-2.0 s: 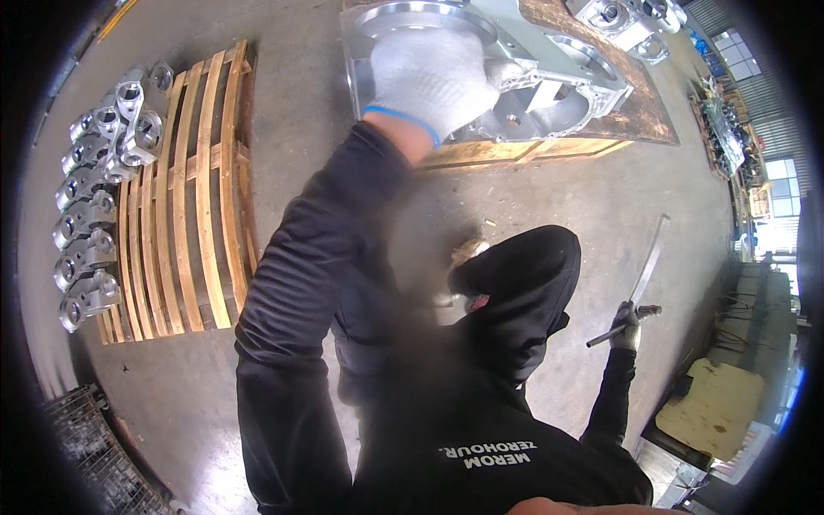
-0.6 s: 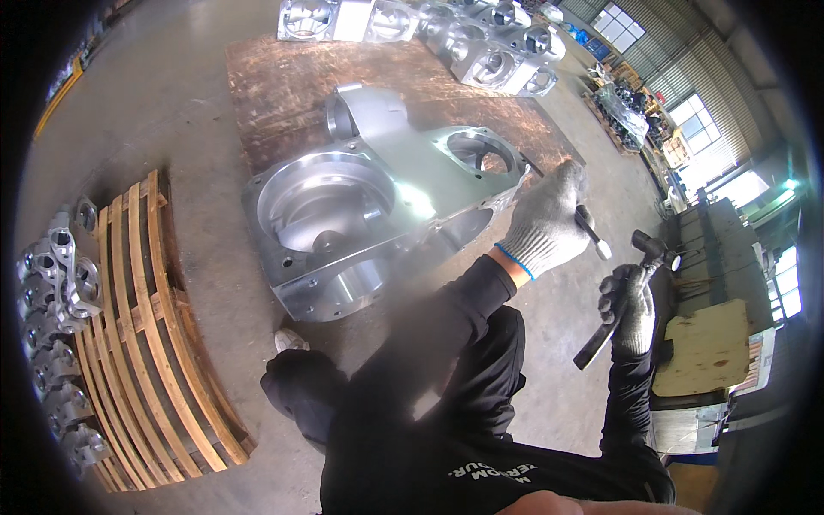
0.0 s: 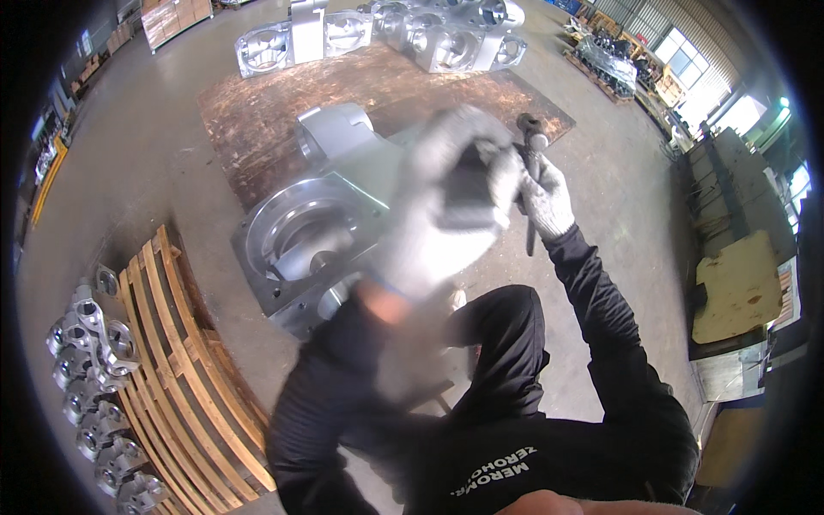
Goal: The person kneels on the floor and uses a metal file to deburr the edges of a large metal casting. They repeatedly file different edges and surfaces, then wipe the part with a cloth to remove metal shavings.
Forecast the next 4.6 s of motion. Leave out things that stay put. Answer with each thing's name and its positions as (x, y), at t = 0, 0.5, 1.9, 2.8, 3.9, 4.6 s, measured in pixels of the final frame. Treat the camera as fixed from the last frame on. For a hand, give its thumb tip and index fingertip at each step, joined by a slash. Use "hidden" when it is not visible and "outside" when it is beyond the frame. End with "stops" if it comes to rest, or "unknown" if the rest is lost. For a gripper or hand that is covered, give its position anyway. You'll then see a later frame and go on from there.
ball-peen hammer: (532, 174) (574, 206) (535, 243) (497, 276) (406, 302) (412, 290)
long flat metal file: (467, 193) (430, 98) hidden hidden hidden hidden
left hand: (477, 128)/(490, 138) (468, 111)/(459, 120) (440, 195)/(463, 185) (438, 189)/(461, 178) (439, 186)/(462, 176) (439, 177)/(463, 166)
right hand: (519, 161)/(509, 157) (561, 186)/(550, 183) (533, 256)/(532, 244) (513, 282)/(504, 259) (428, 327)/(420, 281) (442, 332)/(428, 294)

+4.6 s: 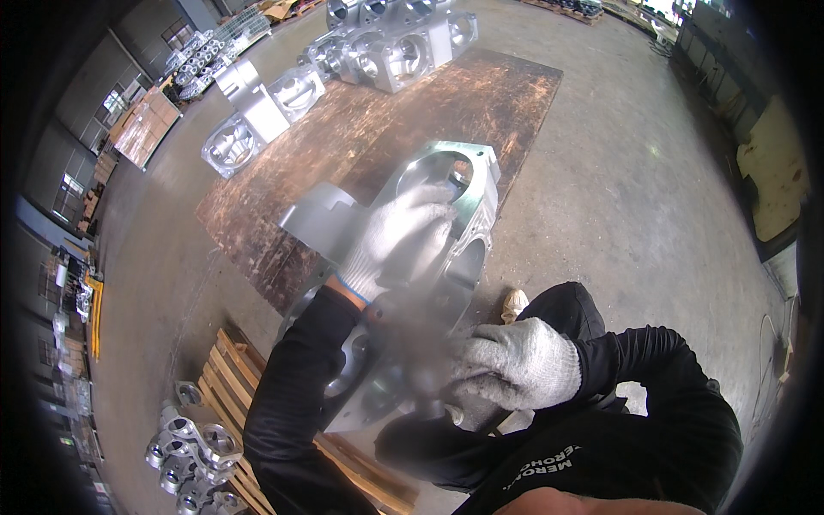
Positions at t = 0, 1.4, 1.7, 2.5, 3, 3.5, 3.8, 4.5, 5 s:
large machined aluminium casting: (399, 283) (399, 283) (399, 283) (399, 283) (399, 283) (399, 283) (399, 283) (408, 269) (415, 262)
ball-peen hammer: (440, 367) (440, 351) (440, 351) (426, 383) (408, 406) (439, 348) (555, 266) (629, 287) (608, 332)
long flat metal file: hidden hidden hidden hidden hidden hidden (462, 319) (616, 245) (607, 311)
left hand: (434, 232)/(453, 210) (434, 230)/(451, 213) (434, 227)/(452, 213) (433, 226)/(450, 214) (433, 227)/(450, 213) (428, 235)/(443, 218) (480, 265)/(483, 210) (455, 165)/(443, 171) (442, 170)/(445, 167)
right hand: (482, 394)/(456, 369) (469, 376)/(450, 336) (471, 375)/(449, 336) (461, 406)/(439, 373) (447, 413)/(428, 386) (483, 392)/(468, 342) (590, 298)/(549, 293) (628, 275)/(630, 271) (605, 319)/(607, 320)

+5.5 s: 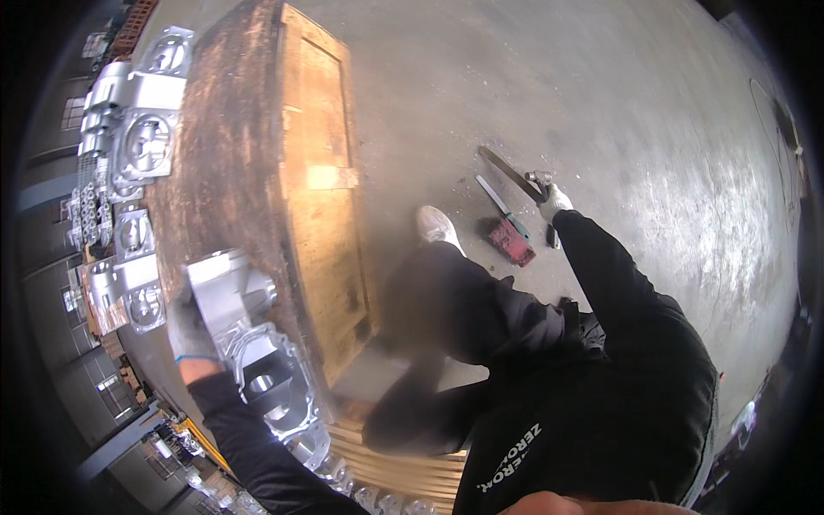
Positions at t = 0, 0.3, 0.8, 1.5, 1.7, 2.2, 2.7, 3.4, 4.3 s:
ball-peen hammer: (546, 203) (538, 200) (532, 208) (532, 207) (534, 207) (532, 213) (535, 233) stops
blue-handled deburring tool: hidden hidden hidden hidden hidden hidden (555, 218) (523, 166) (221, 221)
left hand: (185, 272)/(207, 266) (182, 279)/(199, 272) (222, 425)/(223, 419) (267, 460)/(264, 453) (268, 458)/(266, 454) (267, 453)/(264, 448) (257, 460)/(249, 459) (257, 448)/(265, 441) (260, 444)/(269, 436)
right hand: (536, 202)/(545, 191) (537, 208)/(546, 194) (534, 226)/(536, 216) (526, 218)/(530, 208) (528, 218)/(530, 205) (525, 223)/(536, 200) (554, 219)/(567, 212) (507, 176)/(512, 164) (226, 232)/(205, 215)

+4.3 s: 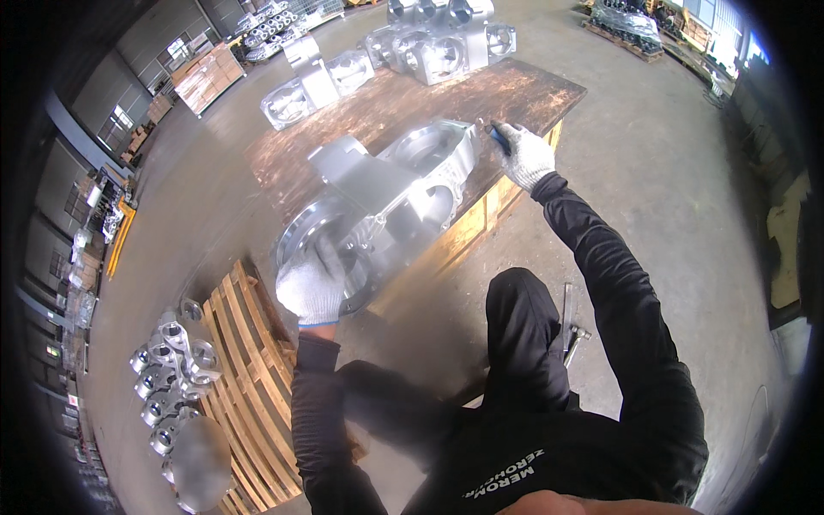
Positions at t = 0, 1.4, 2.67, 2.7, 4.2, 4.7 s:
blue-handled deburring tool: (500, 139) (484, 150) (444, 193) (444, 193) (397, 234) (369, 163)
left hand: (323, 237)/(319, 249) (328, 233)/(329, 254) (330, 233)/(325, 240) (330, 234)/(325, 239) (334, 233)/(332, 236) (336, 238)/(328, 243)
right hand: (496, 145)/(495, 127) (488, 158)/(485, 146) (445, 196)/(443, 180) (445, 195)/(444, 179) (393, 242)/(392, 214) (369, 171)/(369, 163)

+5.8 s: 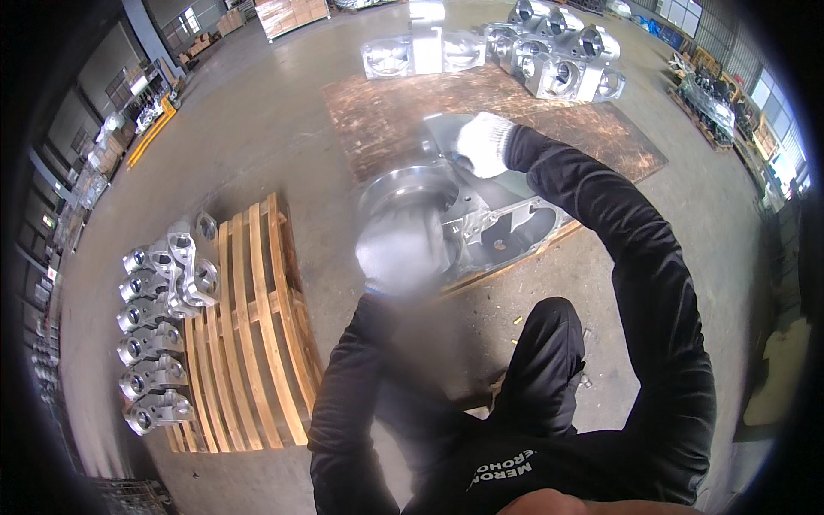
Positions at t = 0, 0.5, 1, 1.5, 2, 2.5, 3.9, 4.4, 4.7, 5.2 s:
large machined aluminium casting: (470, 206) (487, 203) (476, 197) (480, 192) (480, 197) (479, 201) (442, 212) (440, 216) (439, 213) (447, 218)
blue-handled deburring tool: (457, 158) (483, 149) (458, 151) (461, 146) (457, 158) (472, 172) (366, 177) (362, 183) (362, 187) (373, 216)
left hand: (435, 212)/(424, 225) (426, 205)/(409, 224) (438, 228)/(421, 222) (436, 212)/(425, 218) (432, 211)/(423, 224) (427, 212)/(418, 227) (467, 233)/(455, 218) (469, 231)/(457, 203) (469, 232)/(457, 200) (466, 230)/(459, 210)
right hand: (467, 160)/(469, 156) (486, 160)/(486, 152) (463, 152)/(472, 148) (455, 149)/(461, 146) (463, 163)/(469, 161) (470, 173)/(481, 166) (370, 182)/(370, 176) (366, 180)/(372, 171) (369, 185)/(375, 175) (385, 211)/(390, 202)

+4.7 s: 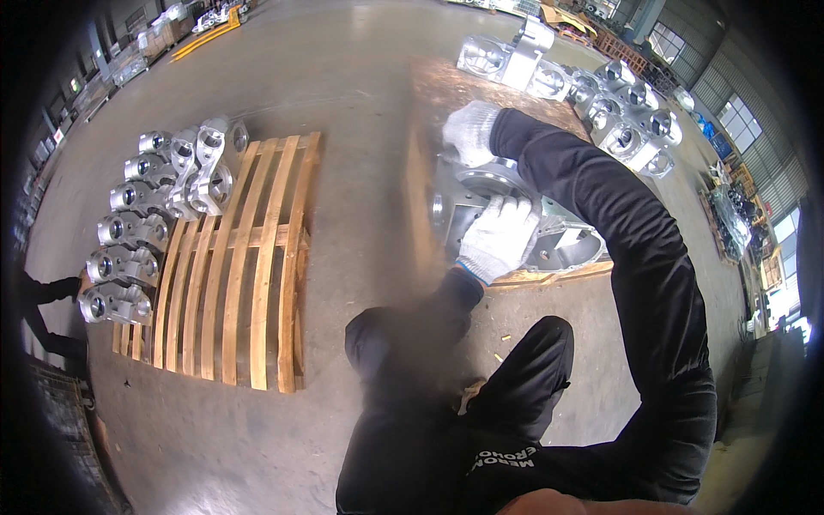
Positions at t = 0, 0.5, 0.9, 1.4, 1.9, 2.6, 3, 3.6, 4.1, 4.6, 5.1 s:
large machined aluminium casting: (512, 206) (519, 212) (526, 218) (559, 208) (560, 209) (557, 207) (566, 212) (560, 218) (531, 205) (533, 201) (531, 210)
blue-handled deburring tool: (448, 154) (461, 182) (556, 176) (631, 176) (609, 199) (602, 196) (607, 203) (629, 239) (604, 248) (538, 244) (500, 282)
left hand: (532, 232)/(533, 201) (531, 230)/(532, 210) (529, 226)/(525, 213) (521, 210)/(505, 198) (511, 211)/(495, 203) (504, 211)/(484, 201) (521, 210)/(512, 195) (515, 211)/(511, 189) (443, 153)/(423, 142) (445, 171)/(441, 166) (446, 187)/(426, 174)
right hand: (457, 156)/(463, 150) (476, 182)/(480, 177) (487, 199)/(477, 183) (626, 181)/(623, 168) (604, 206)/(604, 189) (597, 197)/(593, 185) (602, 202)/(601, 182) (628, 242)/(630, 230) (597, 243)/(603, 231) (528, 242)/(535, 229) (495, 281)/(501, 282)

